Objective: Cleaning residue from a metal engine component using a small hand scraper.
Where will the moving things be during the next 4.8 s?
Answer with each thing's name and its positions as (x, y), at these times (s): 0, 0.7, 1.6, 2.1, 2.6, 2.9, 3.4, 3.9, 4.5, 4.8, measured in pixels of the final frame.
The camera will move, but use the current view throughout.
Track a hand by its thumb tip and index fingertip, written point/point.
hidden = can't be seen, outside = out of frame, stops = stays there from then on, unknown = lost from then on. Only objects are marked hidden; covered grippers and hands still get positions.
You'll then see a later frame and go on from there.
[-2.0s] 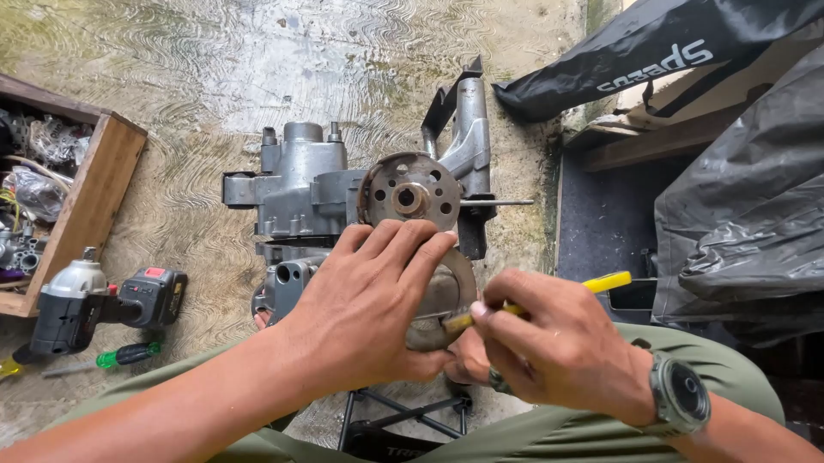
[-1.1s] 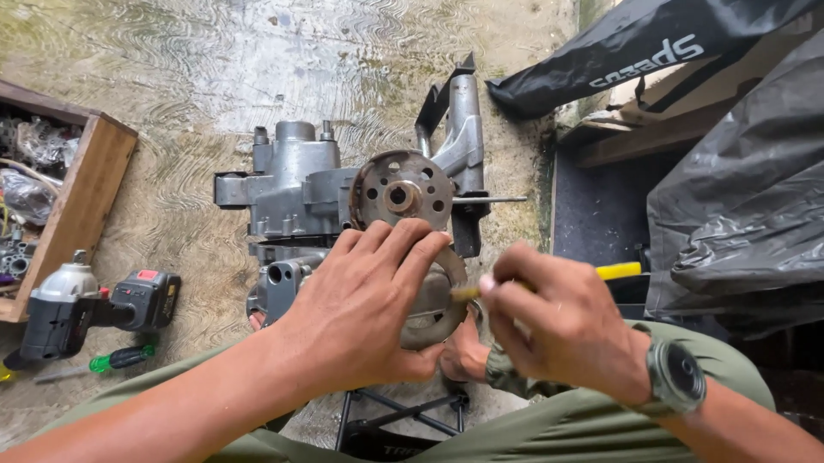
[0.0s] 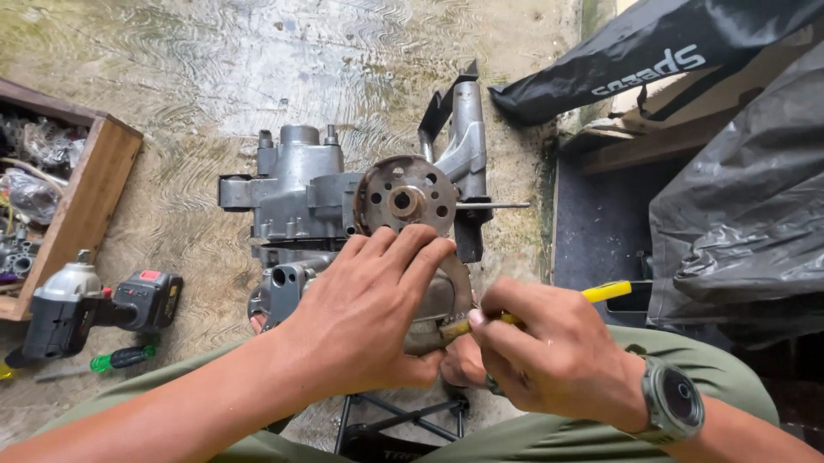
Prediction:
yellow-handled scraper knife: (534, 310) (538, 307) (548, 283) (546, 285) (540, 298) (548, 288) (548, 284) (548, 279) (534, 298) (535, 298)
right hand: (479, 319)/(500, 323) (478, 330)/(485, 326) (491, 296)/(493, 295) (490, 298)/(492, 295) (480, 315)/(493, 316) (489, 299)/(496, 305) (486, 297)/(499, 301) (491, 292)/(494, 291) (479, 316)/(494, 321) (476, 316)/(491, 321)

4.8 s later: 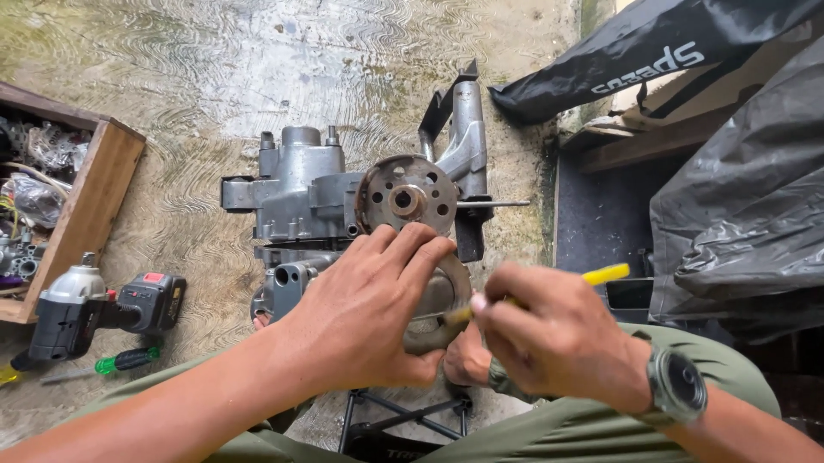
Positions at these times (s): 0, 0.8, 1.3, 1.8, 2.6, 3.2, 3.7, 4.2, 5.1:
yellow-handled scraper knife: (536, 295) (540, 288) (529, 297) (567, 262) (565, 249) (545, 262) (541, 270) (569, 256) (542, 266)
left hand: (444, 355)/(447, 245) (443, 351)/(447, 245) (457, 358)/(448, 246) (439, 360)/(442, 245) (432, 360)/(458, 239) stops
right hand: (477, 313)/(492, 318) (485, 301)/(501, 312) (477, 307)/(495, 320) (516, 268)/(529, 265) (515, 269)/(505, 271) (516, 282)/(494, 293) (512, 294)/(494, 311) (515, 274)/(514, 272) (491, 297)/(481, 291)

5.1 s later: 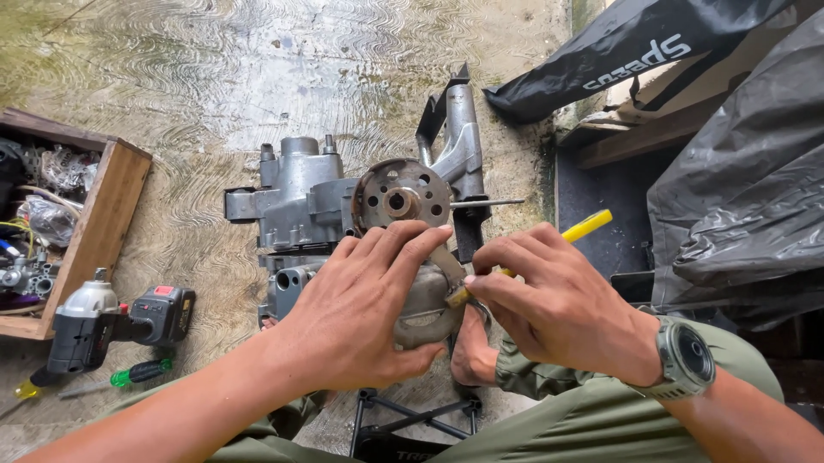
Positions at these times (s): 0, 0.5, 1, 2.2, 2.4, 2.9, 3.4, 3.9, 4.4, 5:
yellow-handled scraper knife: (529, 258) (529, 247) (526, 244) (516, 246) (520, 245) (525, 236) (524, 238) (515, 253) (554, 234) (549, 251)
right hand: (482, 291)/(472, 285) (491, 280)/(472, 282) (508, 278)/(475, 284) (472, 301)/(466, 293) (469, 300)/(471, 293) (481, 279)/(477, 284) (474, 291)/(475, 288) (462, 314)/(470, 314) (519, 249)/(489, 258) (508, 268)/(483, 259)

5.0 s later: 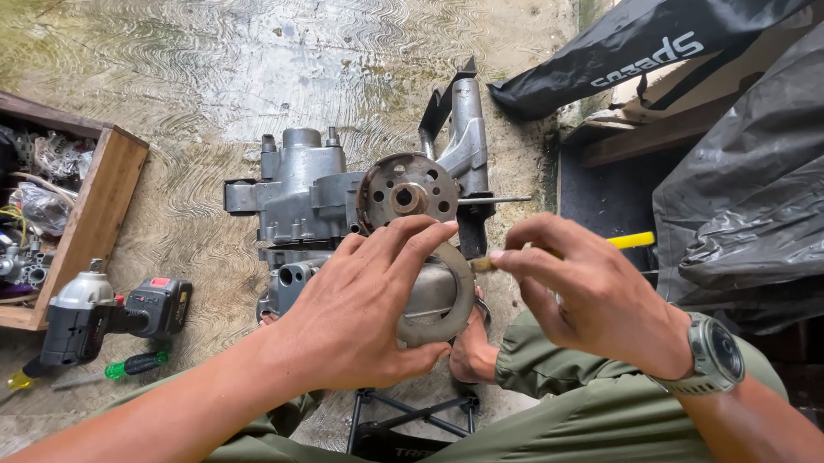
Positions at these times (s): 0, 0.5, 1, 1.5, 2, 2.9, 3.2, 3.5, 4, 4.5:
yellow-handled scraper knife: (561, 252) (559, 257) (560, 259) (557, 253) (552, 251) (534, 247) (535, 237) (538, 230) (536, 243) (573, 228)
right hand: (518, 268)/(494, 260) (507, 276)/(490, 272) (511, 278)/(490, 275) (515, 277)/(489, 276) (523, 277)/(487, 286) (521, 278)/(486, 297) (508, 269)/(484, 293) (501, 266)/(484, 284) (505, 280)/(486, 300) (538, 241)/(506, 249)

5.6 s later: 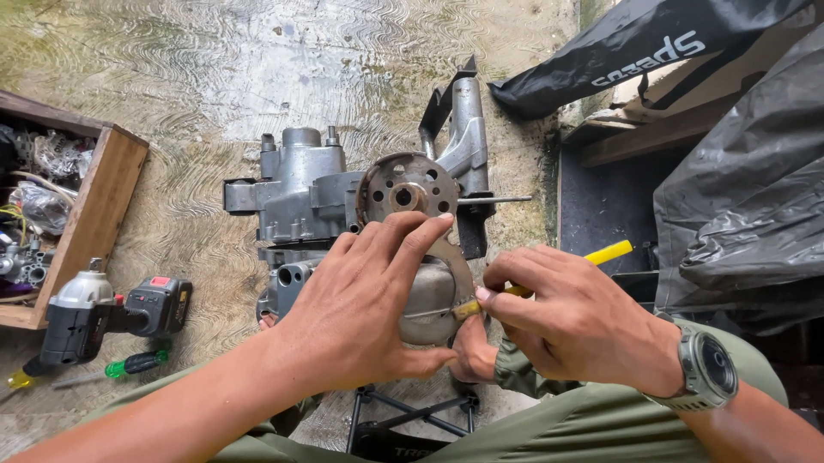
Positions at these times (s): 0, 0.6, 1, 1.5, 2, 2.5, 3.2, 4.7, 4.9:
yellow-handled scraper knife: (542, 280) (551, 267) (544, 277) (542, 283) (540, 291) (546, 286) (546, 300) (543, 263) (563, 248)
left hand: (450, 353)/(447, 219) (451, 351)/(446, 218) (446, 352)/(450, 219) (438, 357)/(454, 220) (428, 351)/(456, 221) (441, 339)/(452, 215) (446, 341)/(452, 217) (438, 346)/(453, 219) (441, 348)/(453, 220)
right hand: (506, 303)/(490, 304) (501, 287)/(492, 282) (503, 299)/(506, 310) (498, 306)/(500, 312) (497, 303)/(486, 304) (494, 296)/(491, 299) (497, 312)/(499, 320) (500, 278)/(488, 275) (510, 258)/(503, 260)

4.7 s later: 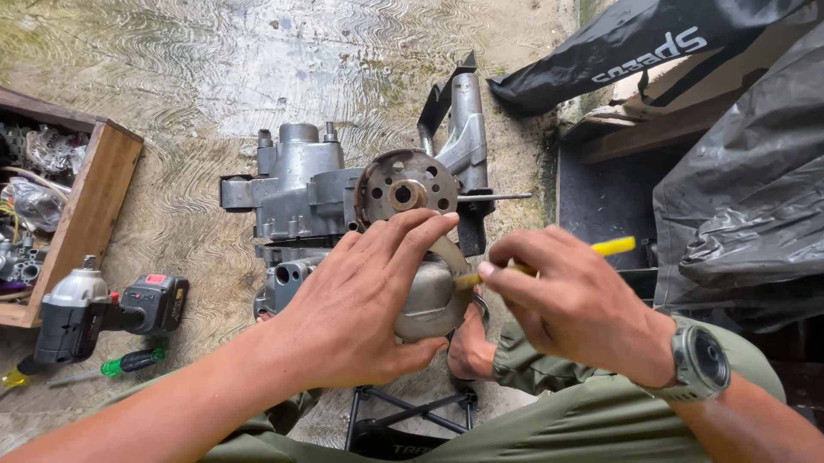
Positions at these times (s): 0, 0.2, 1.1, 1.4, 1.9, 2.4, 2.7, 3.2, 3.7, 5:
yellow-handled scraper knife: (545, 262) (564, 247) (571, 237) (565, 244) (550, 271) (545, 280) (540, 287) (545, 273) (544, 283) (550, 282)
right hand: (501, 277)/(489, 274) (511, 257)/(504, 259) (514, 249)/(507, 250) (511, 258)/(501, 257) (499, 281)/(491, 281) (493, 293)/(493, 294) (490, 300)/(490, 301) (497, 279)/(489, 277) (500, 304)/(490, 305) (503, 303)/(495, 304)

